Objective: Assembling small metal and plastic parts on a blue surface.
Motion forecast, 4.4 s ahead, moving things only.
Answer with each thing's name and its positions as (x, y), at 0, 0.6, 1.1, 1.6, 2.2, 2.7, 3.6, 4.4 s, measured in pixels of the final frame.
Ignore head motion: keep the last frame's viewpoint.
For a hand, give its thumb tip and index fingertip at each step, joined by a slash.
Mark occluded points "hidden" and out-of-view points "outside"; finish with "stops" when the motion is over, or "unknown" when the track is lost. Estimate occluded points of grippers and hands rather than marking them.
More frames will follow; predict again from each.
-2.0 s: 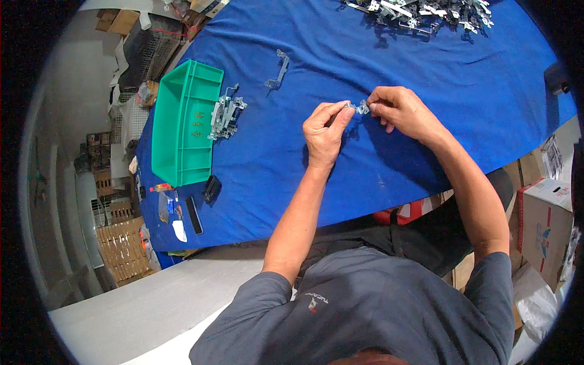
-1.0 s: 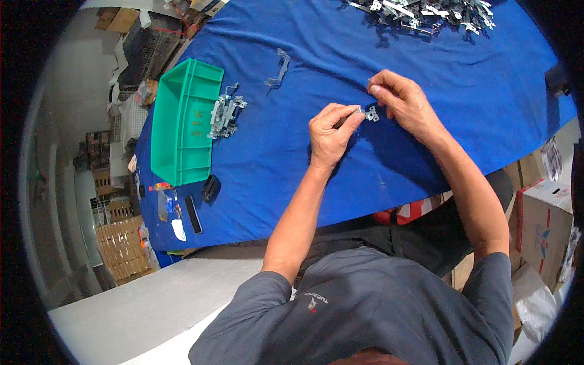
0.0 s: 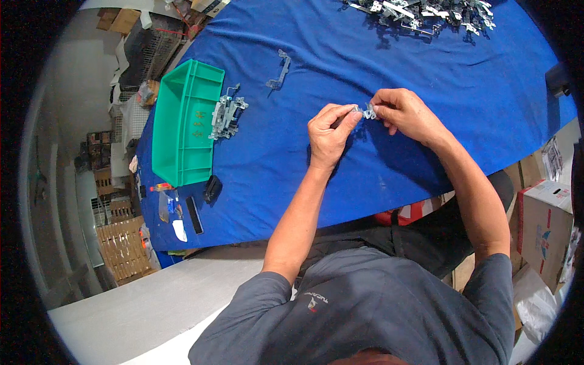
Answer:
thin metal pin: (371, 107) (370, 107) (372, 95) (373, 82) (364, 101) (369, 108) hidden hidden
right hand: (375, 109)/(372, 112) (375, 107)/(375, 109) (375, 110)/(372, 112) (376, 85)/(376, 89) (371, 102)/(366, 105) (376, 111)/(372, 112) (373, 112)/(370, 114) (370, 104)/(367, 105)

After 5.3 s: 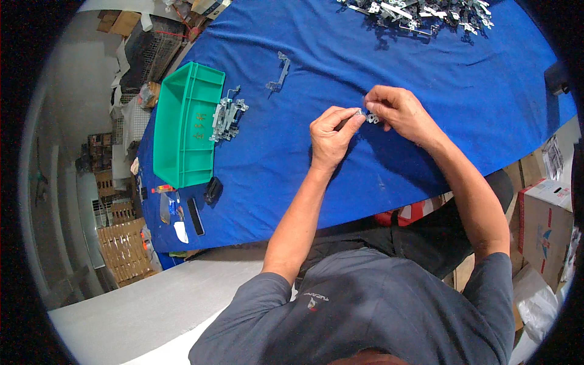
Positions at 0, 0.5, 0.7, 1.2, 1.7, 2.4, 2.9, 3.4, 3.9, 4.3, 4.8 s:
grey stamped metal bracket: (369, 116) (361, 111) (367, 114) (358, 110) (367, 115) (366, 113) (360, 110) (366, 113) (353, 105) (359, 107) (364, 110)
left hand: (360, 117)/(357, 109) (351, 111)/(348, 105) (358, 114)/(354, 108) (349, 113)/(346, 106) (360, 116)/(357, 108) (357, 113)/(354, 106) (352, 111)/(349, 107) (356, 114)/(354, 107) (345, 107)/(344, 105) (348, 108)/(348, 107) (353, 111)/(352, 109)
right hand: (368, 105)/(366, 107) (373, 112)/(371, 114) (371, 103)/(366, 104) (376, 110)/(374, 113) (368, 106)/(366, 109) (371, 106)/(366, 107) (375, 103)/(376, 107) (368, 102)/(365, 105) (368, 113)/(367, 116) (369, 112)/(368, 111) (368, 98)/(371, 94)

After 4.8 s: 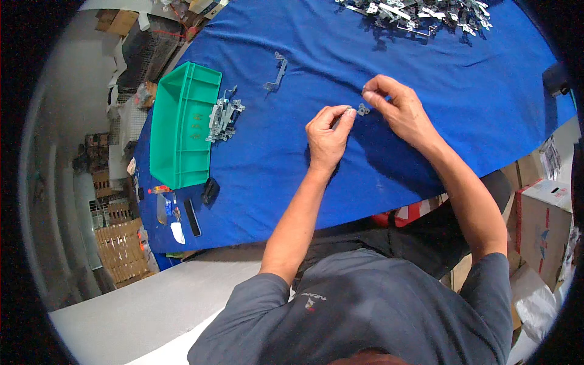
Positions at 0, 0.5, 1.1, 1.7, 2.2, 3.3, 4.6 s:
thin metal pin: (363, 93) (367, 106) (364, 106) (361, 107) (364, 108) hidden (361, 99)
right hand: (366, 99)/(369, 95) (370, 111)/(372, 110) (364, 109)/(362, 102) (365, 111)/(366, 111) (366, 111)/(367, 110) (367, 108)/(367, 104) (369, 106)/(367, 101)

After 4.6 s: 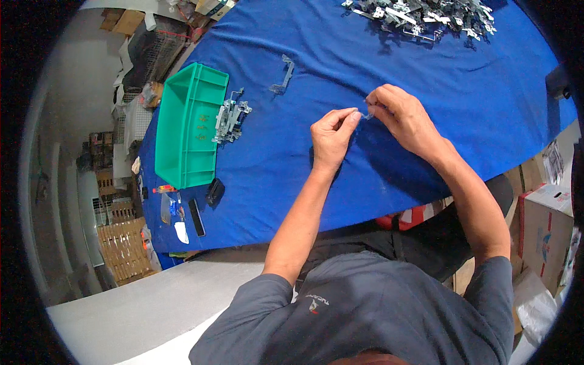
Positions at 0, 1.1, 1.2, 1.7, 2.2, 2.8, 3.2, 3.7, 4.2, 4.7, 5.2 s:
grey stamped metal bracket: (365, 116) (343, 124) (340, 121) (344, 121) (363, 116) (358, 112) (360, 113) (367, 112) (377, 116) (373, 111) (379, 118)
thin metal pin: (367, 102) (358, 122) (361, 110) (365, 109) (367, 107) (370, 111) (371, 113) (376, 112) (380, 106) (390, 116) (381, 107)
left hand: (358, 116)/(357, 112) (338, 107)/(345, 106) (337, 108)/(345, 108) (342, 109)/(348, 106) (356, 116)/(355, 110) (349, 113)/(348, 108) (352, 114)/(351, 108) (359, 111)/(358, 108) (368, 117)/(367, 111) (365, 113)/(363, 109) (371, 118)/(370, 113)
right hand: (375, 110)/(373, 104) (363, 125)/(364, 124) (367, 116)/(368, 114) (369, 114)/(369, 113) (371, 110)/(364, 108) (372, 114)/(373, 118) (373, 115)/(373, 116) (378, 113)/(379, 115) (384, 108)/(377, 109) (387, 111)/(384, 113) (385, 106)/(379, 110)

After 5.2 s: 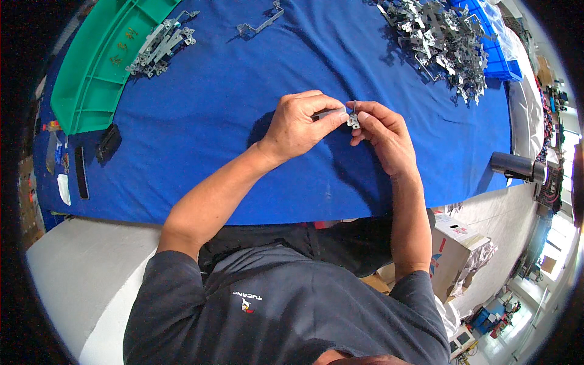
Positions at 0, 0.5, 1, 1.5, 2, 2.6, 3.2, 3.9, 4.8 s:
grey stamped metal bracket: (350, 119) (348, 109) (351, 119) (348, 110) (350, 118) (342, 104) (343, 106) (343, 111) (344, 106)
thin metal pin: (354, 108) (355, 123) (354, 107) (358, 125) (353, 107) (350, 116) stops
left hand: (343, 115)/(342, 108) (339, 106)/(336, 103) (342, 116)/(341, 110) (339, 107)/(335, 105) (342, 115)/(341, 110) (335, 103)/(330, 98) (335, 103)/(329, 105) (336, 111)/(333, 107) (333, 103)/(329, 103)
right hand: (361, 109)/(349, 108) (358, 113)/(350, 116) (361, 109)/(351, 106) (360, 112)/(354, 118) (358, 109)/(350, 110) (351, 119)/(346, 121) (353, 119)/(349, 119) (353, 118)/(349, 114) (355, 117)/(351, 119)

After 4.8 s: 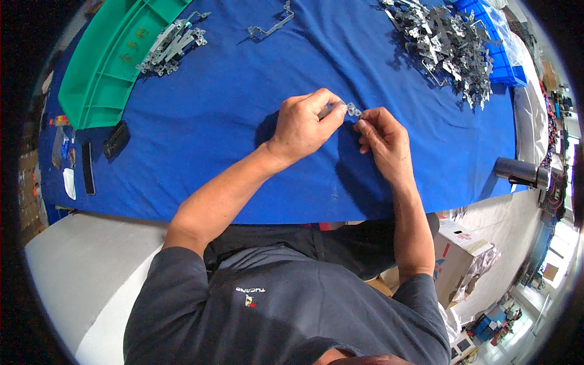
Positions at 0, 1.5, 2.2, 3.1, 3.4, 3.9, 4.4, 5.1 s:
thin metal pin: (360, 118) (358, 119) (364, 118) (383, 104) (360, 119) (359, 115) (360, 120) hidden
right hand: (361, 120)/(358, 122) (360, 122)/(357, 122) (368, 116)/(366, 118) (372, 112)/(370, 111) (362, 121)/(358, 122) (359, 118)/(357, 118) (363, 122)/(359, 124) (361, 113)/(361, 111)

